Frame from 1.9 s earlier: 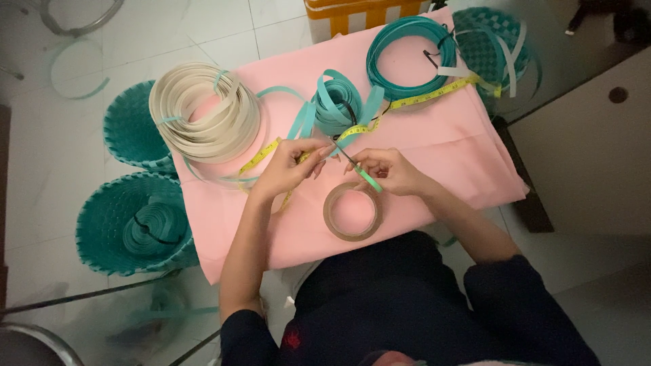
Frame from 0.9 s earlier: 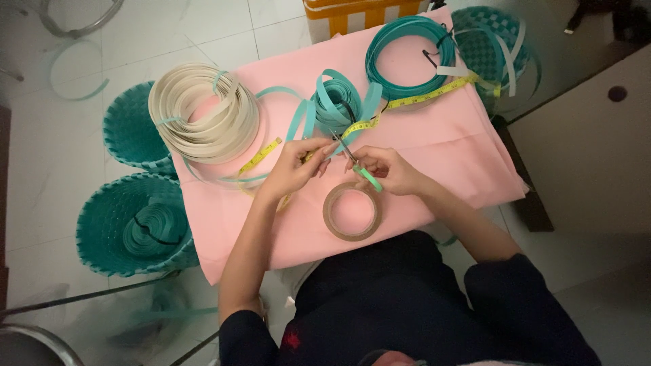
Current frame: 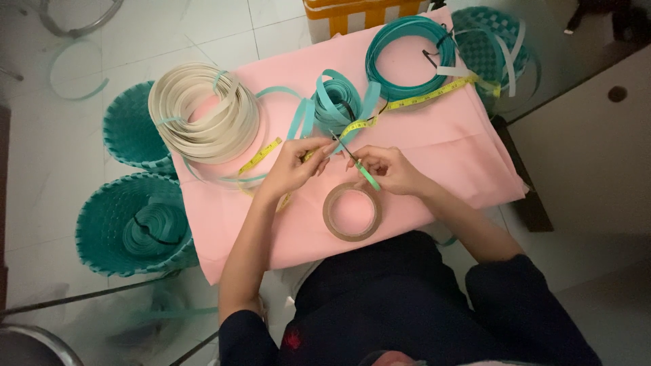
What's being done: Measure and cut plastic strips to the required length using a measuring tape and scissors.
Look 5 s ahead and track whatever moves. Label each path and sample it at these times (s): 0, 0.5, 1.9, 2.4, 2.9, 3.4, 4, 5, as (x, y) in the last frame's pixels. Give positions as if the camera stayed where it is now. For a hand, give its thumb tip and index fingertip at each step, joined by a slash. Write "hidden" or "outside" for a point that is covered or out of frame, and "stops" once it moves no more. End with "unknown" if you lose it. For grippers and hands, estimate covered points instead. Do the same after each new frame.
green-handled scissors: (357, 165) (378, 145) (388, 151) stops
yellow measuring tape: (357, 125) (349, 136) (379, 124) stops
cut light teal plastic strip: (302, 118) (304, 122) (532, 78) (296, 133) (263, 157) (283, 177) (270, 186) (270, 188)
left hand: (326, 148)/(340, 146) (338, 154)/(347, 145) (351, 214)/(364, 183) (179, 239)/(196, 233) (231, 194)/(185, 179) (277, 199)/(263, 162) (238, 207)/(241, 198) (221, 206)/(222, 201)
right hand: (354, 183)/(350, 163) (364, 166)/(368, 131) (586, 52)/(559, 66) (317, 33)/(296, 13) (259, 85)/(246, 56) (300, 179)/(294, 161) (298, 176)/(299, 161) (302, 159)/(299, 154)

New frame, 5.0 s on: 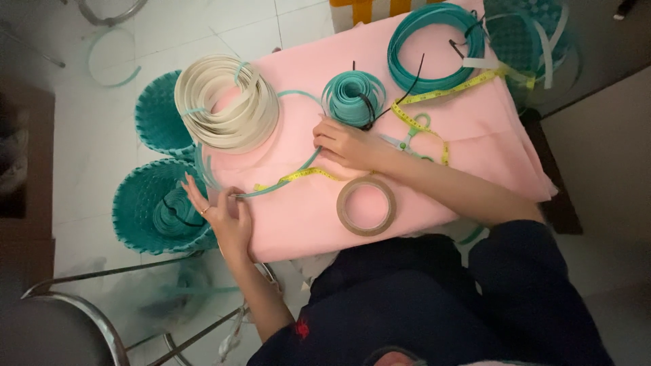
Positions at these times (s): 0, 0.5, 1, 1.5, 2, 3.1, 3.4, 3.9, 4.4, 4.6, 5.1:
yellow measuring tape: (402, 115) (402, 115) (402, 115) (385, 153) (397, 147) (400, 138) (415, 127) stops
cut light teal plastic strip: (285, 181) (276, 187) (280, 183) (309, 145) (328, 118) (340, 130) (334, 150) (328, 145) (332, 149) (331, 148) (330, 142)
left hand: (236, 198)/(237, 193) (240, 199)/(233, 183) (247, 212)/(237, 199) (249, 179)/(262, 181) (258, 127)/(260, 145) (303, 151)/(304, 151) (337, 158)/(335, 146) (309, 149)/(298, 138) (324, 147)/(303, 118) (323, 144)/(304, 110) (314, 130)/(301, 101)
right hand: (319, 153)/(316, 146) (317, 154)/(317, 147) (335, 155)/(324, 142) (383, 130)/(374, 113) (418, 114)/(401, 102) (399, 84)/(404, 91) (343, 147)/(353, 138) (349, 148)/(356, 134) (342, 153)/(351, 146) (341, 152)/(349, 143) (337, 148)/(348, 140)

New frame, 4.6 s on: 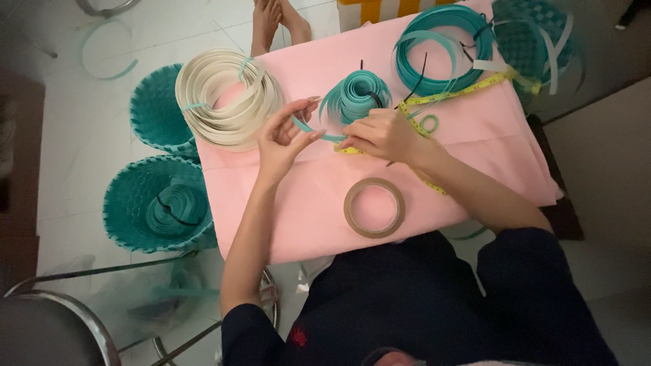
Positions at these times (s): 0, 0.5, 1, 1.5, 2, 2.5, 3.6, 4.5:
cut light teal plastic strip: (330, 137) (326, 133) (314, 132) (312, 162) (384, 161) hidden (271, 160) (273, 162)
left hand: (323, 133)/(304, 99) (314, 120)/(301, 92) (295, 118)/(273, 89) (189, 178)/(170, 164) (347, 197)/(317, 152) (349, 164)/(342, 152) (257, 177)/(251, 173) (364, 129)/(346, 91)
right hand: (340, 141)/(347, 133) (335, 139)/(346, 131) (332, 142)/(340, 125) (350, 157)/(359, 133) (430, 143)/(441, 149) unknown

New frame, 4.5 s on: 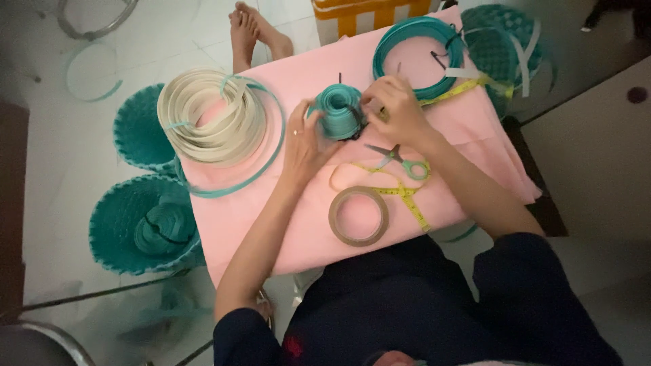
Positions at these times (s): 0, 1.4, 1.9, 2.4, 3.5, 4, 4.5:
left hand: (347, 143)/(325, 108) (294, 127)/(292, 107) (184, 118)/(195, 102) (234, 114)/(251, 95) (299, 131)/(298, 96) (334, 137)/(330, 122) (324, 128)/(335, 107)
right hand: (365, 108)/(364, 99) (344, 134)/(344, 102) (346, 121)/(348, 97) (357, 109)/(358, 84) (345, 133)/(355, 121) (346, 126)/(353, 118) (349, 115)/(351, 102)

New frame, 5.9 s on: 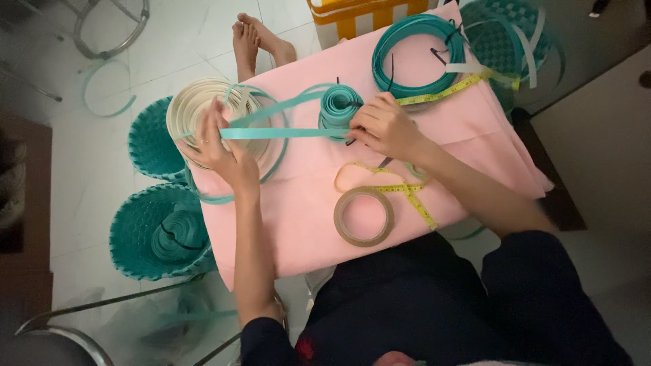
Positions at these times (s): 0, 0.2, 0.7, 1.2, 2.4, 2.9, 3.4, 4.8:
yellow measuring tape: (408, 187) (408, 187) (408, 187) (408, 187) (408, 187) (420, 188) (420, 175) (392, 177)
left hand: (220, 131)/(219, 104) (271, 128)/(232, 98) (233, 136)/(243, 108) (204, 126)/(131, 123) (293, 135)/(272, 114) (281, 128)/(249, 105) (284, 130)/(262, 112) (313, 133)/(302, 116)
right hand: (345, 131)/(352, 127) (341, 141)/(347, 137) (340, 144)/(343, 132) (347, 139)/(349, 131) (397, 177)/(384, 179) (434, 200)/(414, 199) (454, 196)/(433, 190) (319, 117)/(327, 149)

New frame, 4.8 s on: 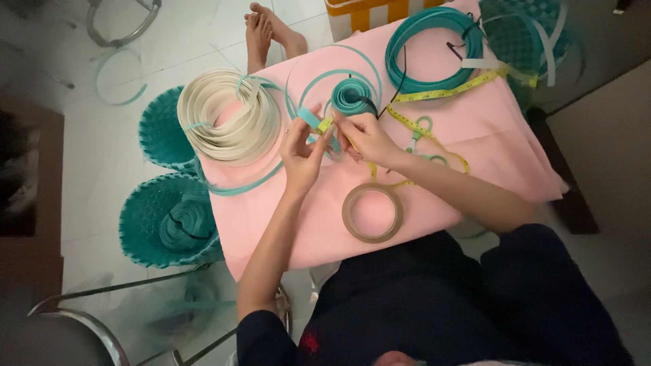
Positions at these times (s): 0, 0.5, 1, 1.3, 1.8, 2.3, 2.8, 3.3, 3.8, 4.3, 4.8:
yellow measuring tape: (407, 178) (401, 181) (394, 180) (390, 181) (387, 176) (332, 131) (321, 124) (316, 123) (316, 121) (308, 121) (301, 121)
left hand: (328, 131)/(318, 113) (316, 126)/(315, 120) (315, 127)/(299, 110) (326, 134)/(305, 112) (321, 127)/(305, 104) (285, 118)/(272, 108) (264, 117)/(258, 111) (247, 118)/(241, 112) (247, 117)/(242, 109) (232, 119)/(226, 112) (220, 119)/(213, 112)
right hand: (334, 115)/(342, 147) (331, 135)/(330, 122) (340, 123)/(342, 120) (331, 133)/(335, 119) (334, 132)/(340, 126) (331, 139)/(329, 119) (339, 123)/(332, 116) (342, 121)/(335, 115) (344, 116)/(336, 114) (343, 122)/(338, 115) (345, 121)/(342, 116)

